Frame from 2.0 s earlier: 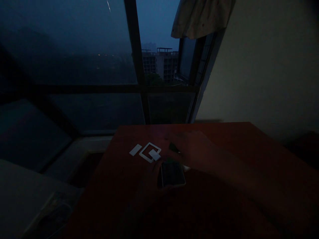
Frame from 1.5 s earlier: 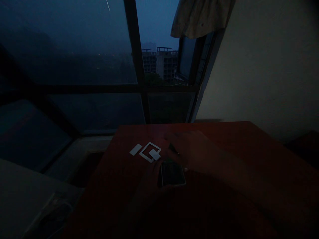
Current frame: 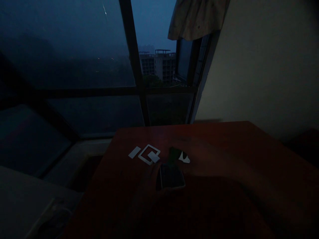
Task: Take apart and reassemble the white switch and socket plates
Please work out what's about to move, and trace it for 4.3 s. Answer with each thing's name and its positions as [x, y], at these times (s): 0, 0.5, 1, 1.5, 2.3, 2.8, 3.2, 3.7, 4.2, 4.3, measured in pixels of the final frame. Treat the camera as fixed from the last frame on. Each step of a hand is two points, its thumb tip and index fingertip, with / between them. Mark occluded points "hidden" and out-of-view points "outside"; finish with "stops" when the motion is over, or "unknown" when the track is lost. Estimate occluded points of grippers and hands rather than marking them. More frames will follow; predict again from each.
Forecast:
green-handled screwdriver: [173, 156] [197, 164] [201, 176] [199, 177] [200, 177] [202, 172] [201, 168] [199, 169] [197, 172] [197, 172]
left hand: [167, 187]/[162, 163] [160, 176]/[164, 173] [162, 176]/[163, 177] [160, 174]/[163, 177] [127, 177]/[131, 173] [157, 184]/[158, 167] [171, 189]/[171, 166] [170, 197]/[172, 172] stops
right hand: [177, 162]/[167, 155] [209, 163]/[208, 156] [215, 176]/[215, 170] [213, 177]/[212, 171] [215, 177]/[214, 170] [216, 177]/[216, 174] [215, 178]/[211, 171] [213, 178]/[208, 170] [208, 179]/[203, 173] [207, 180]/[202, 173]

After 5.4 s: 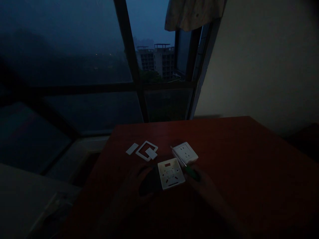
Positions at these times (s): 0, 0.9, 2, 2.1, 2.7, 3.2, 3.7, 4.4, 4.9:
green-handled screwdriver: [187, 169] [188, 163] [179, 169] [179, 169] [179, 169] [179, 168] [182, 167] [172, 165] [174, 165]
dark switch base plate: [149, 182] [156, 176] [158, 175] [158, 175] [158, 174] [162, 176] stops
white mounting box: [171, 174] [172, 166] hidden hidden [115, 137] stops
white switch rocker: [152, 153] [152, 153] [152, 153] [152, 153] [152, 153] [152, 153] [152, 153] [166, 172] [166, 174]
left hand: [147, 191]/[153, 169] [163, 188]/[157, 154] unknown
right hand: [186, 175]/[185, 172] [187, 170]/[188, 171] [178, 174]/[178, 173] [179, 175]/[178, 174] [178, 175]/[177, 173] [178, 174]/[176, 173] [180, 171]/[178, 170] [168, 171]/[168, 169] [169, 173]/[169, 169]

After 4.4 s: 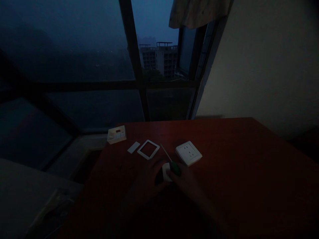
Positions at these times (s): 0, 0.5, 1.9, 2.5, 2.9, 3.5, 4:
white switch rocker: [134, 147] [134, 147] [134, 147] [136, 146] [136, 147] [160, 175] [160, 176]
left hand: [166, 181]/[168, 162] [163, 174]/[162, 162] [161, 170]/[161, 162] [135, 149]/[137, 143] [135, 147]/[136, 148] [157, 176]/[156, 171] [158, 178]/[160, 165]

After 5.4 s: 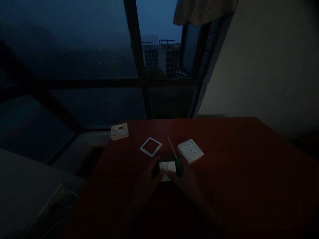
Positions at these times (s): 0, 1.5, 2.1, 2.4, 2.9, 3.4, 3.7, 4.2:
white switch frame: [151, 147] [152, 144] [168, 167] [168, 169] stops
left hand: [162, 171]/[160, 158] [155, 151]/[153, 137] [164, 181]/[172, 158] [165, 184]/[173, 161] [164, 185]/[173, 160] [168, 185]/[173, 158] stops
right hand: [169, 171]/[175, 162] [179, 165]/[176, 162] [180, 164]/[178, 161] [177, 167]/[178, 163] stops

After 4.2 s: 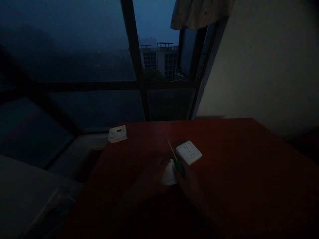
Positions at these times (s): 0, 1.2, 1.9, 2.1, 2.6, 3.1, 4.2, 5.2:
green-handled screwdriver: [178, 164] [179, 164] [178, 164] [178, 164] [178, 165] [205, 152] [202, 192] [200, 193]
dark switch base plate: [167, 173] [166, 173] [116, 153] [116, 153] [115, 153] stops
white switch rocker: [170, 173] [169, 171] [118, 151] stops
white switch rocker: [164, 177] [162, 174] [113, 155] stops
white switch frame: [167, 172] [166, 171] [115, 153] stops
white socket with box: [189, 153] [189, 153] [189, 153] [189, 153] [189, 153] [189, 153] [172, 161] [171, 160]
white socket frame: [189, 153] [189, 153] [189, 153] [189, 153] [189, 153] [189, 153] [172, 160] [171, 160]
left hand: [167, 188]/[171, 161] [165, 186]/[168, 159] [120, 156]/[116, 143] [120, 156]/[116, 142] [120, 156]/[118, 141] [165, 167]/[167, 150] [175, 171]/[171, 148] [174, 170]/[170, 147]
right hand: [176, 169]/[175, 167] [176, 169]/[175, 166] [176, 169]/[176, 165] [176, 169]/[176, 165] [176, 170]/[176, 165] [202, 155]/[202, 153] [207, 201]/[203, 188] [205, 205]/[199, 190]

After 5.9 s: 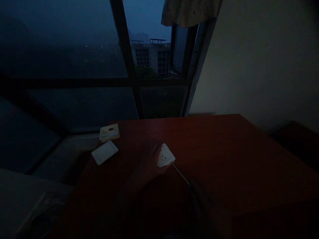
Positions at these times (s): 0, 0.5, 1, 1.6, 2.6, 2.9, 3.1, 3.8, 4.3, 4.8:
green-handled screwdriver: [191, 187] [189, 182] [191, 183] [189, 182] [197, 177] [203, 164] [201, 155] [198, 154] [188, 145] [182, 139]
white socket with box: [164, 157] [172, 162] stops
white socket frame: [164, 156] [172, 160] [164, 151] [146, 142] [149, 152] stops
left hand: [167, 166]/[164, 144] [176, 175]/[173, 149] [168, 161]/[163, 143] [150, 147]/[145, 136] [171, 168]/[166, 148] [176, 177]/[172, 152] [176, 177]/[172, 151] [174, 174]/[171, 152] stops
right hand: [195, 197]/[191, 184] [191, 185]/[185, 179] [193, 188]/[189, 181] [192, 186]/[188, 181] [201, 184]/[199, 177] [213, 171]/[210, 163] [212, 159]/[211, 152] [201, 147]/[205, 139] [183, 135]/[190, 130] [177, 136]/[178, 127]

